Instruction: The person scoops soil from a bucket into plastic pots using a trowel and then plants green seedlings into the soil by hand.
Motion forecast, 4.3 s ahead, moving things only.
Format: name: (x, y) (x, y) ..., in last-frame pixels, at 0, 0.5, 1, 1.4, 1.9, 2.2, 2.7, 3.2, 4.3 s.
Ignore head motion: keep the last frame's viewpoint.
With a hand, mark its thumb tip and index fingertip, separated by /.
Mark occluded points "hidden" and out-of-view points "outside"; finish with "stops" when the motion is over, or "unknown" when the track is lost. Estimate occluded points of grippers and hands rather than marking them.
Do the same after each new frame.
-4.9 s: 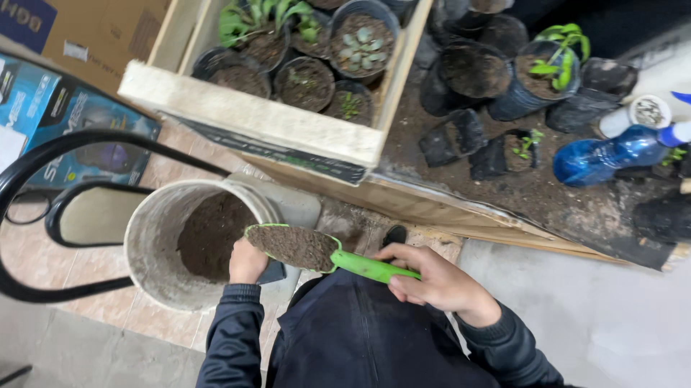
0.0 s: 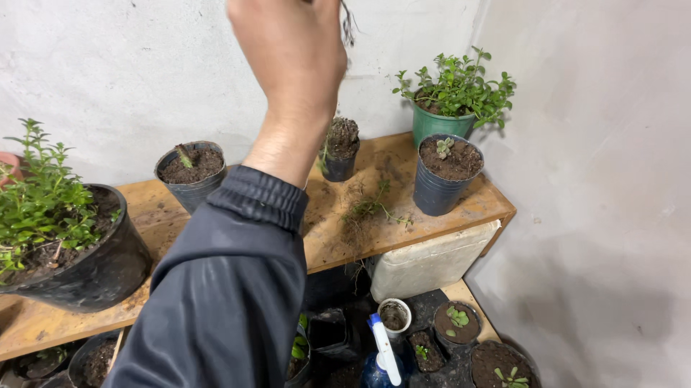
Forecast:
small green seedling: (348, 19) (352, 68) outside outside outside outside outside outside outside
left hand: outside (346, 66)/(328, 43) outside outside outside outside outside outside outside

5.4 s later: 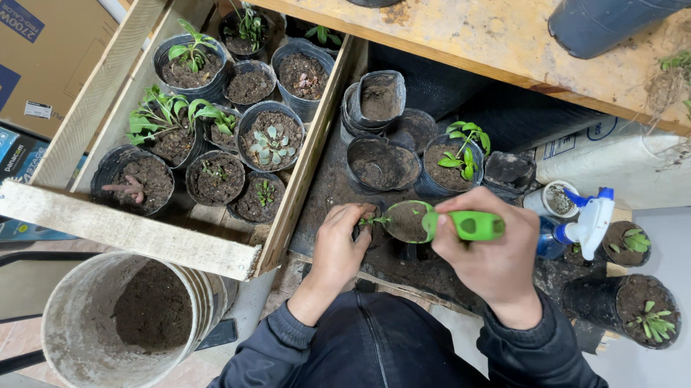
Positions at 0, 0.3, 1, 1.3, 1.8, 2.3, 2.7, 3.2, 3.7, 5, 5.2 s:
green garden trowel: (432, 223) (469, 241) (476, 309) (398, 331) (158, 344) (163, 289) (162, 305) (151, 317) (167, 305) (446, 316) (478, 300)
left hand: (365, 229)/(371, 211) (360, 229)/(362, 210) (347, 283)/(346, 272) (289, 319)/(288, 295) (86, 387)/(75, 379) (98, 359)/(94, 352) (85, 372)/(96, 357) (62, 371)/(72, 355) (156, 285)/(149, 269) (251, 299)/(233, 291) (320, 270)/(315, 255)
right hand: (440, 213)/(440, 214) (512, 243)/(509, 238) (566, 341)/(542, 346) (474, 369)/(458, 341) (178, 349)/(166, 338) (170, 292)/(179, 286) (166, 310)/(180, 300) (167, 318)/(183, 308) (189, 308)/(196, 304) (539, 349)/(504, 325) (585, 338)/(542, 312)

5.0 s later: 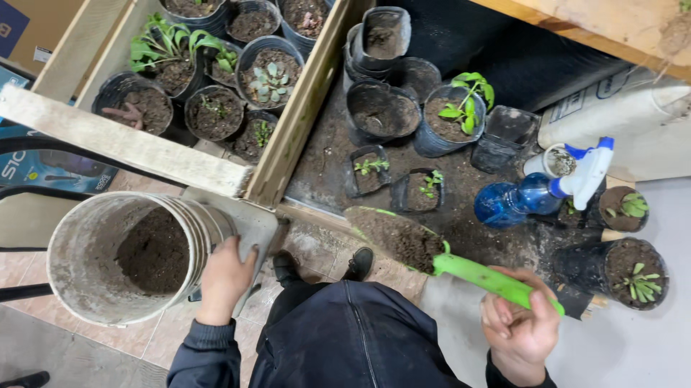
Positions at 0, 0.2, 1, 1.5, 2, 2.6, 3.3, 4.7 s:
green garden trowel: (443, 261) (474, 246) (459, 210) (448, 190) (427, 177) (420, 176) (410, 170) (484, 218)
small green seedling: (370, 166) (370, 166) (359, 169) (363, 188) (368, 198) (374, 192) (365, 180) (356, 175)
small square black plastic pot: (367, 172) (367, 172) (362, 181) (367, 184) (368, 182) (370, 185) (373, 187) (367, 182)
left hand: (256, 245)/(239, 238) (323, 216)/(320, 203) (344, 167)/(350, 170) (357, 180)/(365, 174) (360, 200)/(368, 181) (365, 197)/(369, 187) (360, 185)/(362, 181) (345, 192)/(345, 181)
right hand: (529, 292)/(498, 270) (575, 280)/(536, 258) (556, 233)/(522, 221) (524, 192)/(504, 186) (461, 176)/(464, 166) (447, 166)/(446, 158) (413, 154)/(423, 153) (579, 254)/(588, 241)

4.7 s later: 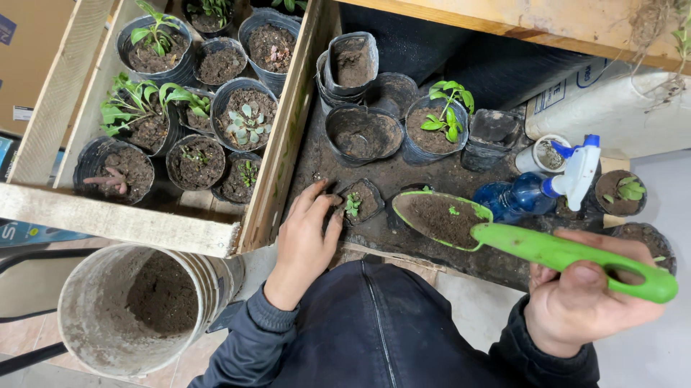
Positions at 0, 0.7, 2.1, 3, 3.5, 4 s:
green garden trowel: (479, 231) (554, 241) (175, 287) (158, 297) (165, 289) (224, 314)
left hand: (339, 214)/(337, 202) (358, 242)/(340, 225) (119, 339)/(115, 333) (100, 311)/(94, 298) (113, 298)/(118, 285) (178, 305)/(180, 296)
right hand: (577, 263)/(586, 242) outside/(688, 278) (181, 289)/(180, 282) (179, 278)/(179, 275) (191, 274)/(189, 271) (277, 296)/(264, 288)

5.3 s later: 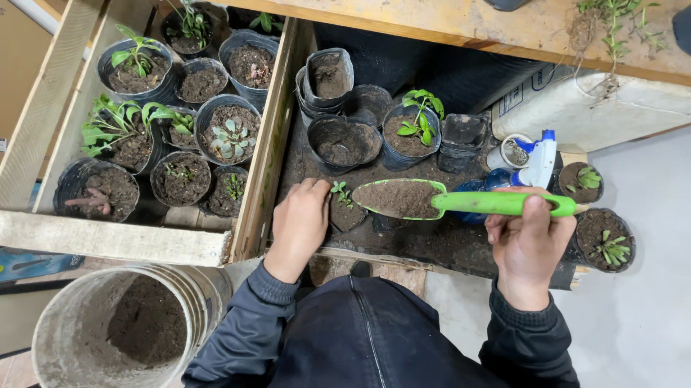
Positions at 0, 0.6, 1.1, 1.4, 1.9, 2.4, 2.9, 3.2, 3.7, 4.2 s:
green garden trowel: (441, 200) (429, 194) (440, 199) (408, 188) (377, 184) (382, 189) (420, 201) (415, 201) (472, 197) (480, 205)
small green seedling: (341, 194) (353, 186) (351, 216) (342, 216) (340, 217) (337, 211) (339, 203) stops
left hand: (318, 200)/(326, 188) (355, 216)/(349, 195) (353, 225)/(356, 209) (350, 223)/(350, 210) (350, 221)/(343, 209) (348, 221)/(334, 202) (337, 217)/(326, 207) (331, 216)/(310, 218) (326, 216)/(313, 228) (332, 214)/(319, 226)
right hand: (538, 197)/(506, 198) (507, 178)/(483, 180) (521, 171)/(495, 179) (459, 175)/(448, 172) (392, 179)/(396, 178) (403, 194)/(409, 188) (473, 221)/(465, 198) (464, 234)/(462, 207) (576, 243)/(556, 223) (595, 250)/(575, 234)

